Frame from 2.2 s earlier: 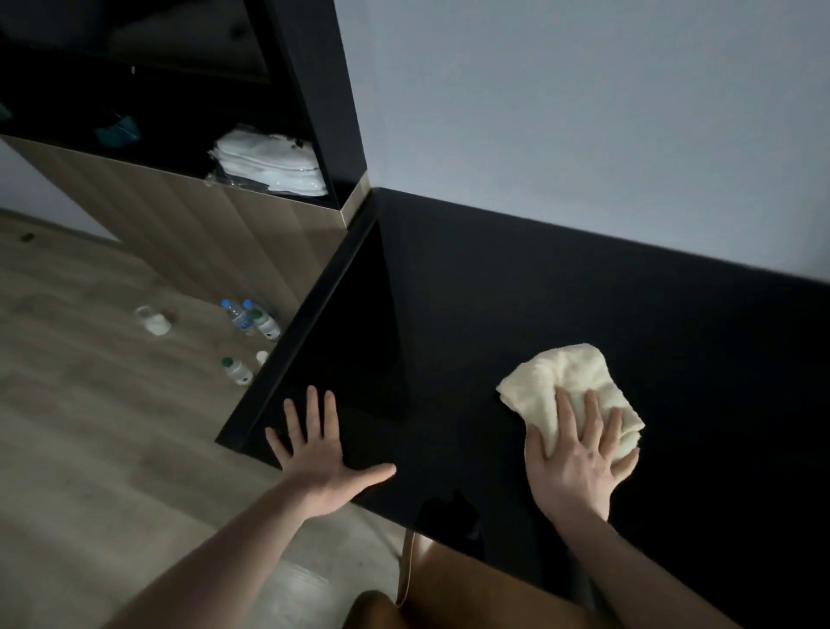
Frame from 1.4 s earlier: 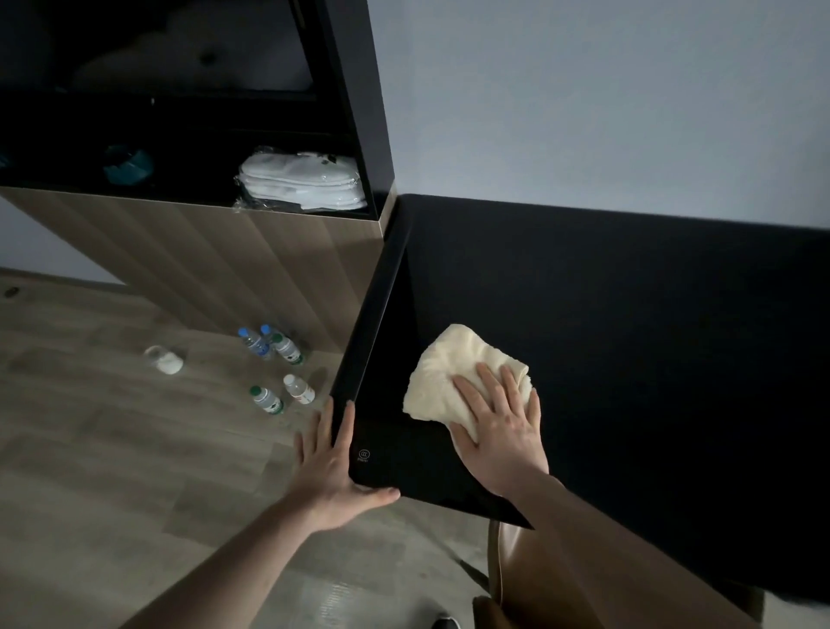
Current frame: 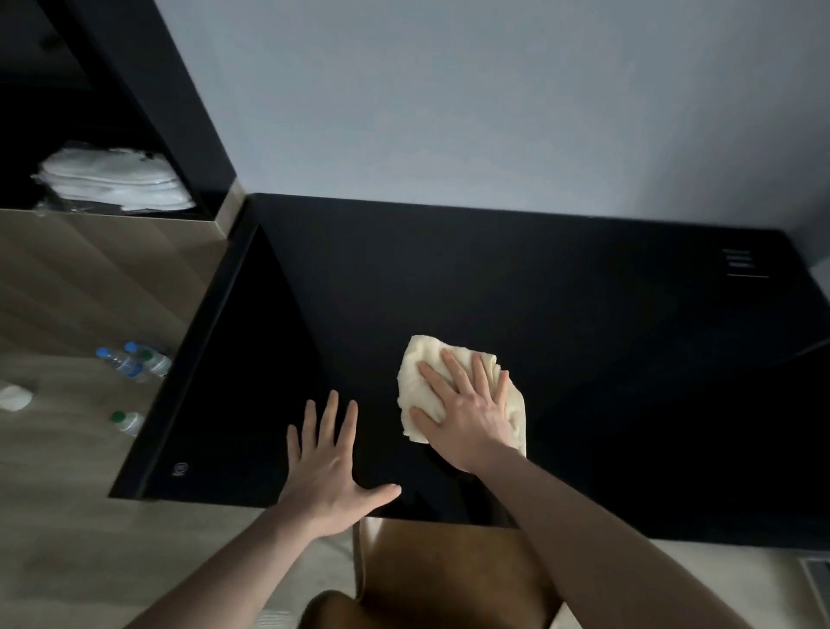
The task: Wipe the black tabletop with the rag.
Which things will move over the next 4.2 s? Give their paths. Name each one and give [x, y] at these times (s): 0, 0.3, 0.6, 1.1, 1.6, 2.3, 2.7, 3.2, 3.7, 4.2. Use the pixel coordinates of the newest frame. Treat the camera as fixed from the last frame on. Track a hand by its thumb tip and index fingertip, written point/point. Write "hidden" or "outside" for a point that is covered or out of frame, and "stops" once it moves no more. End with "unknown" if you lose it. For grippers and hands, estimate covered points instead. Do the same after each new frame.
cream folded rag: [459, 394] [634, 397] [747, 412] [637, 415] [740, 400] outside outside [677, 471] [606, 464] [518, 446]
left hand: [401, 484]/[350, 398] [540, 487]/[460, 393] [573, 489]/[478, 394] [575, 488]/[480, 389] [664, 478]/[579, 409] [736, 477]/[627, 401] [729, 489]/[647, 405] [454, 486]/[377, 414] [442, 502]/[365, 423] [402, 508]/[358, 414]
right hand: [414, 406]/[424, 359] [591, 402]/[597, 361] [699, 403]/[715, 371] [584, 422]/[593, 373] [701, 415]/[690, 365] outside outside [621, 458]/[646, 422] [550, 465]/[569, 414] [464, 436]/[496, 400]

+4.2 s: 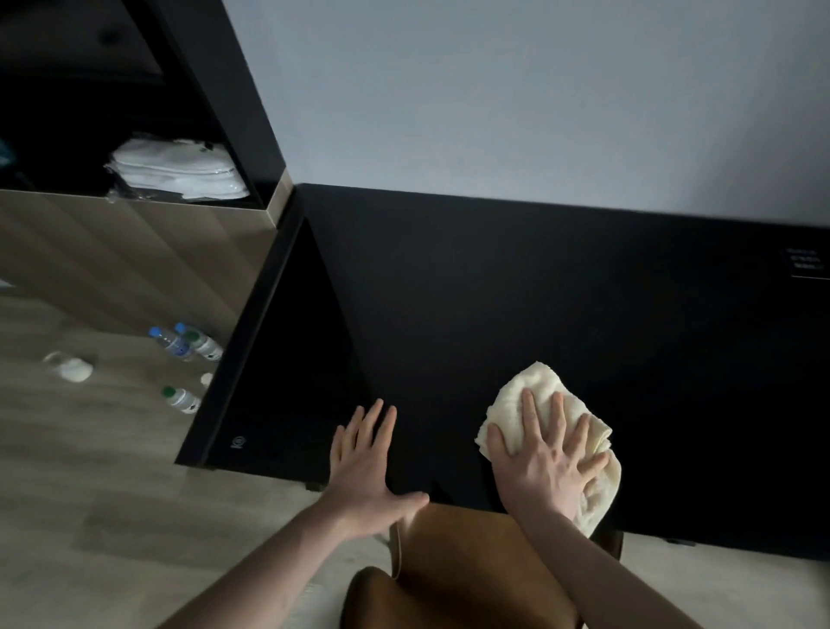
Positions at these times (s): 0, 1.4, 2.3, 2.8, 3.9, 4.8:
cream folded rag: [549, 441] [390, 433] [413, 470] [671, 509] outside [813, 464]
left hand: [431, 493]/[391, 400] [246, 480]/[207, 371] [272, 473]/[236, 394] [506, 494]/[460, 419] [665, 502]/[613, 433] [664, 546]/[610, 476]
right hand: [494, 428]/[527, 394] [344, 431]/[376, 385] [354, 491]/[381, 430] [611, 521]/[625, 461] outside [758, 460]/[759, 410]

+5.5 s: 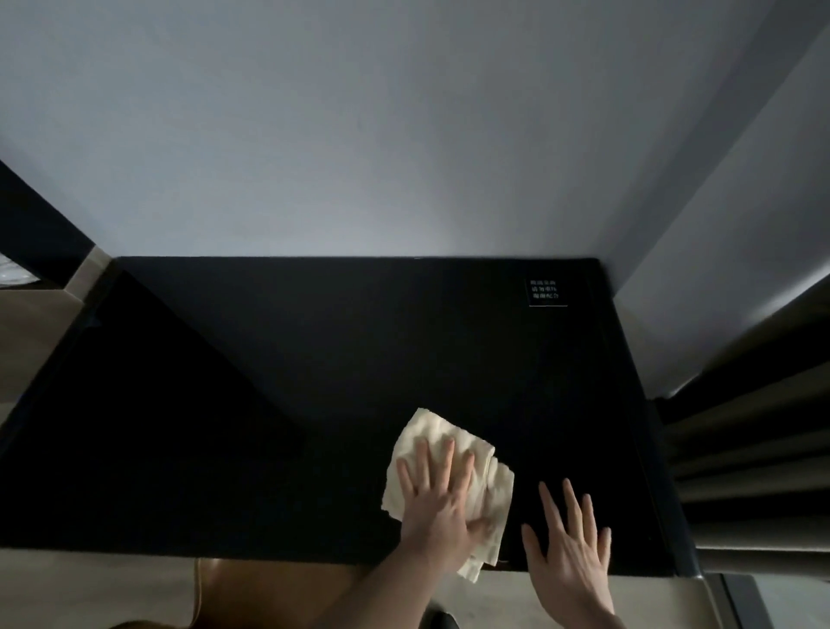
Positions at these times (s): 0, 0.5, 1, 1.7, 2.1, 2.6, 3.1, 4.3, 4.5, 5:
cream folded rag: [447, 488] [333, 481] [81, 500] [35, 452] [192, 439] [235, 451] [192, 462] [603, 434] [617, 435] [541, 423]
left hand: [492, 526]/[460, 472] [369, 489]/[345, 439] [121, 500]/[93, 454] [79, 448]/[78, 414] [226, 451]/[229, 413] [265, 454]/[246, 412] [229, 463]/[201, 426] [645, 434]/[610, 403] [586, 423]/[568, 386] [300, 520]/[247, 466]
right hand: [526, 518]/[549, 477] [424, 506]/[441, 456] [230, 530]/[259, 475] [181, 522]/[235, 471] [317, 515]/[358, 473] [369, 531]/[401, 476] [363, 533]/[400, 477] [682, 490]/[687, 444] [634, 455]/[650, 408] [497, 431]/[523, 395]

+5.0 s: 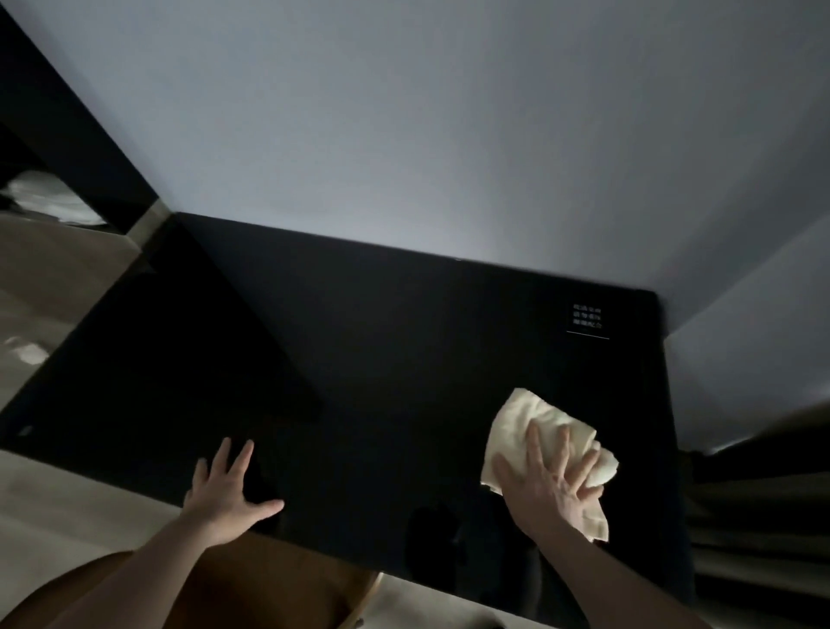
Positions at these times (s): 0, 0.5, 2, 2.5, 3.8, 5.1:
cream folded rag: [547, 458] [474, 456] [143, 350] [132, 365] [537, 477] [607, 317]
left hand: [287, 499]/[249, 435] [271, 504]/[242, 414] [75, 424]/[40, 365] [80, 426]/[35, 362] [355, 504]/[329, 428] [497, 474]/[453, 380]
right hand: [498, 456]/[535, 424] [435, 468]/[469, 427] [102, 361]/[132, 322] [92, 395]/[111, 350] [491, 488]/[527, 446] [573, 329]/[593, 301]

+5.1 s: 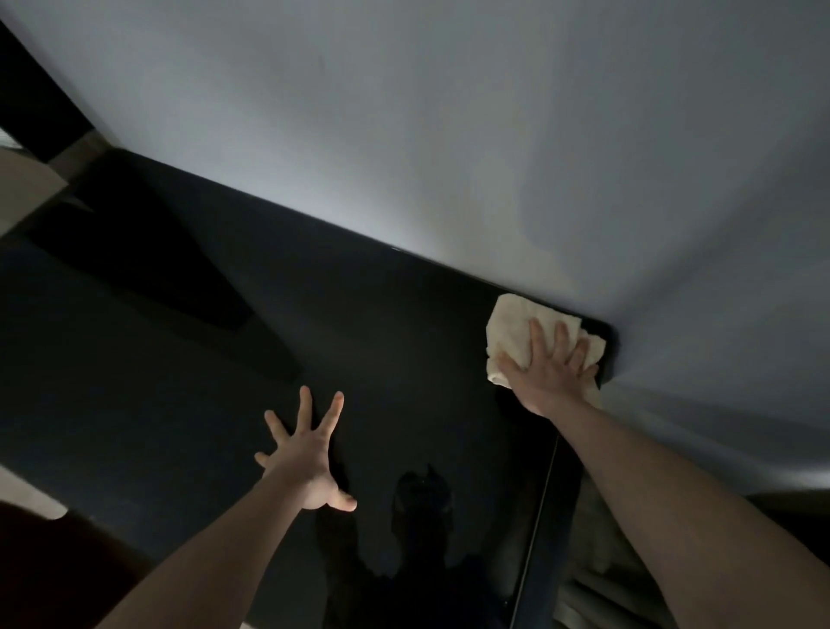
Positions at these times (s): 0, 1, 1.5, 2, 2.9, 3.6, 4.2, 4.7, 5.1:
cream folded rag: [542, 346] [511, 444] [463, 429] [282, 406] [246, 399] [109, 354] [23, 288] [1, 260] [101, 313]
left hand: [355, 507]/[339, 389] [355, 507]/[338, 394] [157, 516]/[153, 421] [73, 479]/[82, 383] [0, 385]/[10, 335] outside outside outside outside
right hand: [498, 354]/[535, 324] [461, 453]/[500, 409] [405, 429]/[456, 402] [231, 410]/[286, 377] [199, 391]/[257, 367] [75, 345]/[133, 328] outside/[42, 264] outside/[5, 236] [78, 308]/[127, 296]

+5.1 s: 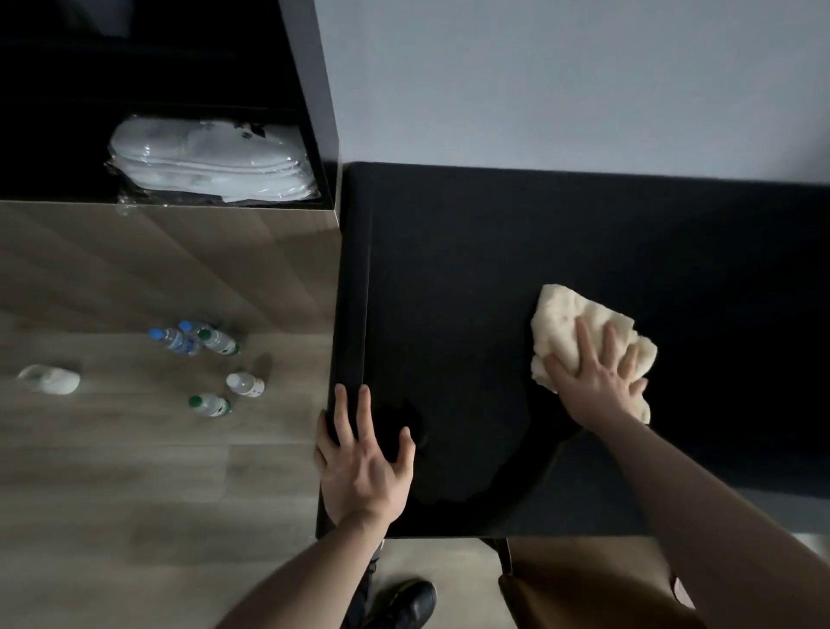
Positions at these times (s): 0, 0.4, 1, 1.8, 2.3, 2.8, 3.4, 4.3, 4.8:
cream folded rag: [591, 350] [449, 342] [588, 369] [664, 385] outside outside outside outside outside
left hand: [406, 428]/[361, 389] [404, 428]/[359, 390] [404, 429]/[365, 390] [594, 456]/[542, 396] [762, 451]/[669, 377] [754, 453]/[670, 371] outside/[763, 326] outside/[770, 315] [713, 467]/[635, 396]
right hand: [548, 357]/[580, 323] [405, 353]/[428, 306] [551, 385]/[563, 336] [630, 408]/[638, 355] [818, 393]/[817, 343] [829, 382]/outside outside outside outside

